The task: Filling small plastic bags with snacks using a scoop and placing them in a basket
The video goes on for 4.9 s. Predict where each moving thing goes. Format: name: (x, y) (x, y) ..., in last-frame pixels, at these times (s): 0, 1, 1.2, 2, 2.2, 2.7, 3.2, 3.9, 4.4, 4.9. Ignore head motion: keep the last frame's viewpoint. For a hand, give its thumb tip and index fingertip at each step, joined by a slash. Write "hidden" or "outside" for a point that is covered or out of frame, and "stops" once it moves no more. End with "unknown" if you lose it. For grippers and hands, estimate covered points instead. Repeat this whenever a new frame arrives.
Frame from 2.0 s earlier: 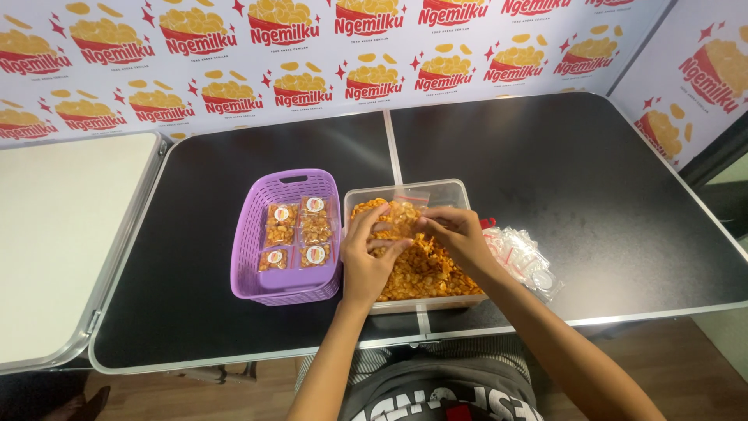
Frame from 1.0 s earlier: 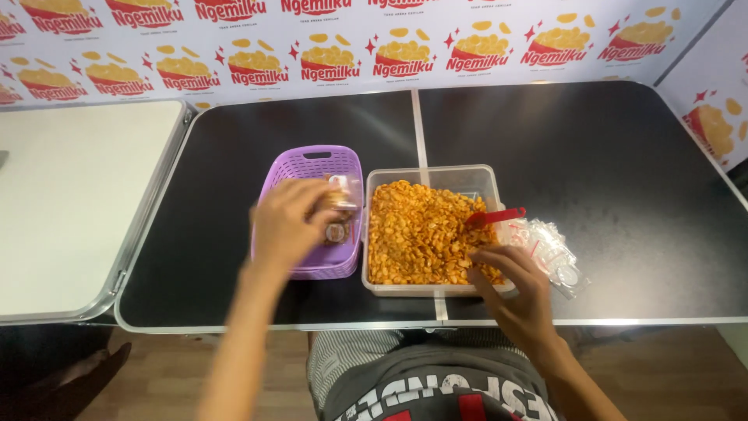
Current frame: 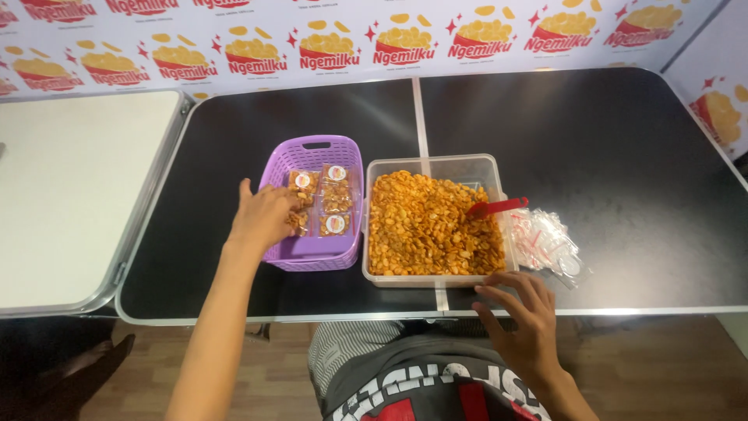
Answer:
small clear zip bag with round sticker: (568, 265) (587, 282) (589, 283) (602, 246) (549, 233) (435, 223) (437, 230) (436, 227) (432, 222) (441, 220)
left hand: (289, 231)/(293, 211) (428, 267)/(426, 257) (428, 268)/(426, 259) (430, 261)/(420, 243) (449, 241)/(442, 217) (436, 212)/(438, 209) (434, 221)/(439, 211) (442, 215)/(441, 211) (439, 218)/(432, 213) (447, 216)/(449, 199)
right hand: (475, 302)/(478, 291) (575, 273)/(571, 275) (571, 275)/(576, 285) (611, 251)/(622, 249) (557, 232)/(569, 218) (441, 222)/(446, 203) (441, 217)/(436, 214) (440, 220)/(436, 211) (448, 224)/(441, 214) (447, 219)/(446, 216)

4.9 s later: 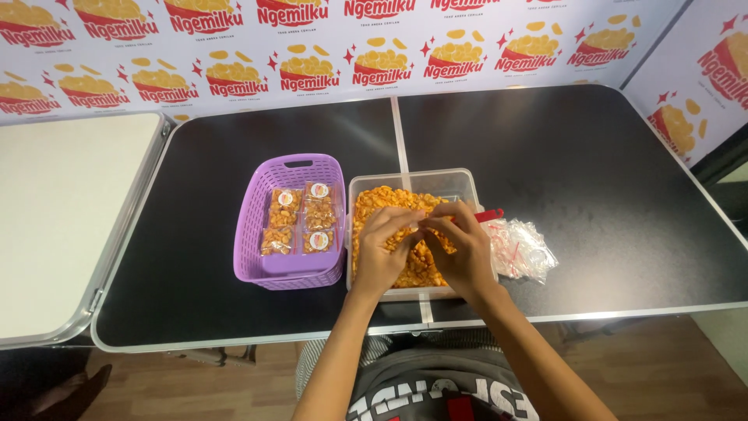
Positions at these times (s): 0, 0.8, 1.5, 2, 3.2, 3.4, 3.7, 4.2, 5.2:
small clear zip bag with round sticker: (418, 232) (410, 234) (402, 230) (402, 229) (398, 228) (398, 229) (402, 229) (392, 226) (396, 223)
red plastic scoop: (486, 215) (486, 215) (469, 219) (448, 224) (445, 190) (439, 205) (429, 215) (420, 212) (448, 211)
left hand: (425, 228)/(425, 211) (434, 249)/(424, 219) (427, 239)/(410, 210) (427, 240)/(408, 208) (422, 239)/(402, 208) (422, 239)/(402, 207) (426, 240)/(406, 208) (416, 235)/(394, 204) (424, 233)/(398, 202)
right hand: (425, 231)/(424, 227) (433, 239)/(423, 241) (483, 213)/(489, 215) (458, 224)/(457, 218) (460, 181)/(460, 182) (447, 198)/(449, 197) (422, 212)/(431, 210) (439, 209)/(442, 211) (453, 210)/(451, 213)

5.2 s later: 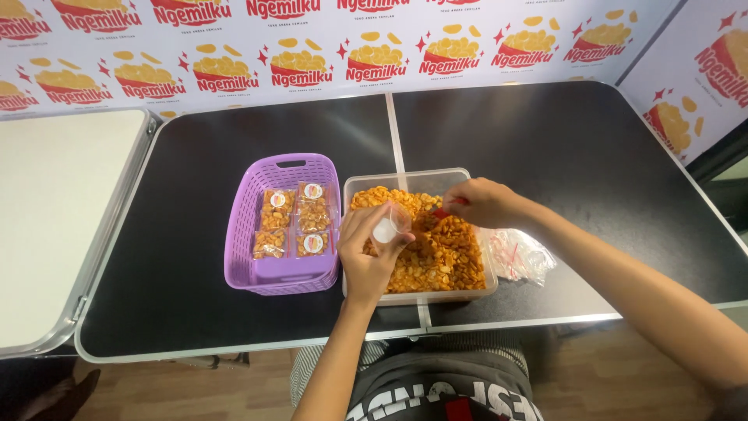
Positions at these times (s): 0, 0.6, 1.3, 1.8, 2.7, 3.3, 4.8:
small clear zip bag with round sticker: (390, 225) (392, 230) (395, 230) (387, 225) (388, 225) (393, 225) (371, 224)
red plastic scoop: (443, 212) (438, 202) (410, 216) (394, 203) (393, 210) (399, 209) (445, 204)
left hand: (419, 234)/(392, 202) (420, 235)/(399, 206) (419, 237)/(400, 208) (410, 232)/(389, 195) (412, 233)/(394, 204) (408, 239)/(397, 210) (385, 222)/(368, 193)
right hand: (447, 209)/(446, 212) (442, 199)/(439, 204) (413, 211)/(422, 215) (412, 194)/(420, 205) (392, 205)/(403, 206) (396, 198)/(413, 199) (463, 191)/(463, 194)

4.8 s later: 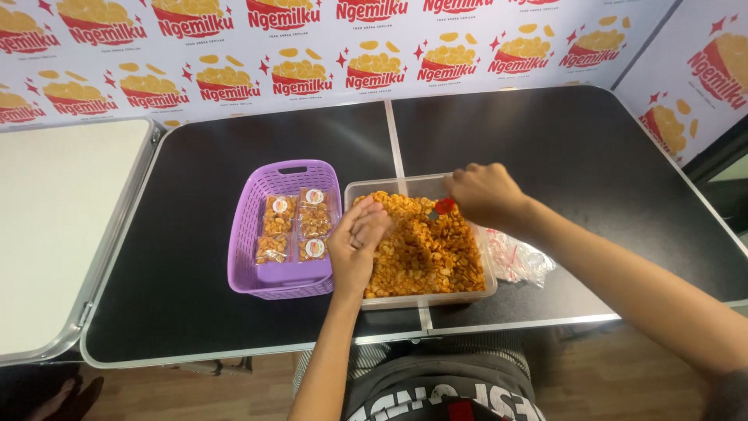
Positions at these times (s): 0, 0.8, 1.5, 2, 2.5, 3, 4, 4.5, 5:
small clear zip bag with round sticker: (372, 227) (370, 223) (371, 218) (382, 214) (395, 233) (401, 230) (385, 229) (388, 228) (374, 215)
red plastic scoop: (444, 206) (429, 216) (434, 212) (443, 197) (428, 179) (423, 195) (392, 202) (400, 210) (430, 168)
left hand: (385, 225)/(367, 196) (390, 223)/(377, 196) (384, 223)/(373, 192) (380, 224)/(385, 197) (385, 222)/(412, 224) (387, 225)/(407, 220) (403, 242)/(399, 201) (403, 239)/(397, 203) (385, 222)/(378, 194)
right hand: (462, 193)/(463, 196) (440, 211)/(441, 207) (432, 204)/(445, 203) (451, 191)/(459, 194) (436, 165)/(444, 170) (423, 187)/(436, 190) (408, 196)/(415, 193) (396, 201)/(412, 197) (449, 161)/(455, 161)

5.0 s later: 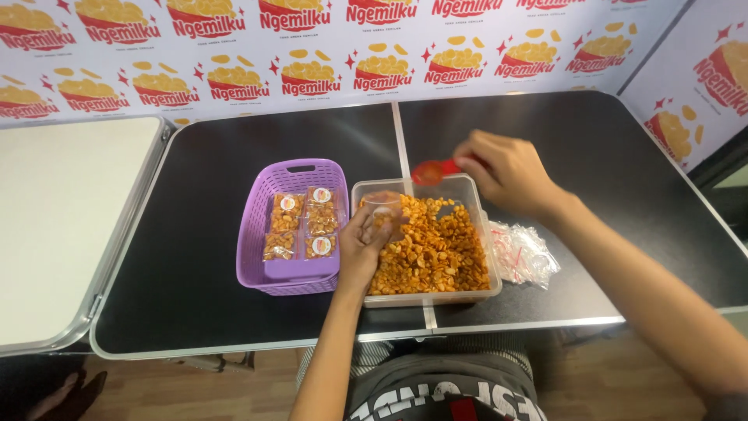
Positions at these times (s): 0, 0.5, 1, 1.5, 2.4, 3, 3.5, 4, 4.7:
small clear zip bag with round sticker: (381, 215) (384, 216) (382, 214) (385, 210) (388, 221) (384, 230) (383, 230) (386, 232) (395, 234)
red plastic scoop: (437, 170) (449, 222) (433, 234) (415, 258) (442, 220) (447, 216) (449, 213) (436, 218) (431, 192)
left hand: (392, 222)/(386, 195) (394, 219)/(386, 198) (391, 219)/(386, 201) (393, 221)/(386, 197) (389, 215)/(394, 200) (407, 227)/(400, 216) (407, 226)/(403, 210) (412, 229)/(407, 216) (421, 242)/(408, 218)
right hand: (456, 163)/(462, 164) (459, 216)/(472, 218) (447, 230)/(455, 230) (431, 249)/(438, 255) (454, 221)/(462, 217) (470, 215)/(470, 213) (472, 213)/(472, 209) (451, 225)/(448, 215) (450, 189)/(443, 184)

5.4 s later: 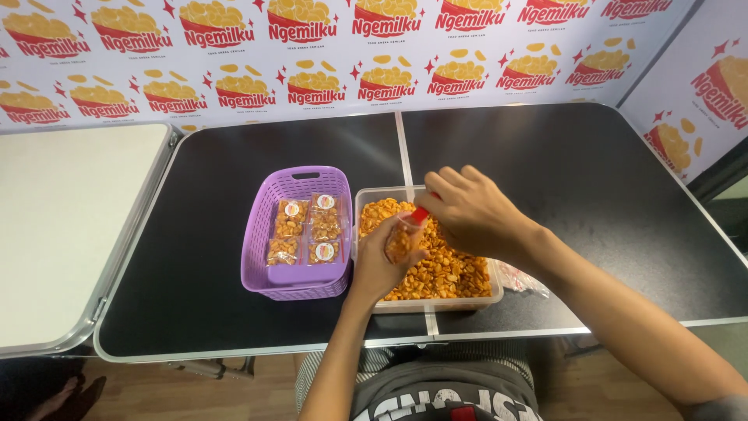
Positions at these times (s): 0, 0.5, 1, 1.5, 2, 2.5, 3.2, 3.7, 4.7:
small clear zip bag with round sticker: (402, 237) (400, 229) (389, 221) (390, 222) (388, 223) (391, 230) (412, 238) (414, 249) (419, 254)
red plastic scoop: (418, 215) (423, 195) (447, 217) (469, 229) (461, 227) (465, 227) stops
left hand: (430, 255)/(411, 215) (417, 243)/(405, 208) (407, 229)/(395, 204) (401, 227)/(395, 211) (397, 222)/(397, 215) (407, 227)/(401, 217) (431, 247)/(424, 229) (422, 248)/(419, 240) (426, 252)/(418, 235)
right hand: (434, 210)/(432, 206) (453, 187)/(441, 190) (463, 228)/(456, 215) (480, 237)/(473, 224) (482, 228)/(481, 212) (473, 220)/(482, 200) (420, 240)/(420, 236) (411, 258)/(415, 250) (414, 258)/(418, 259)

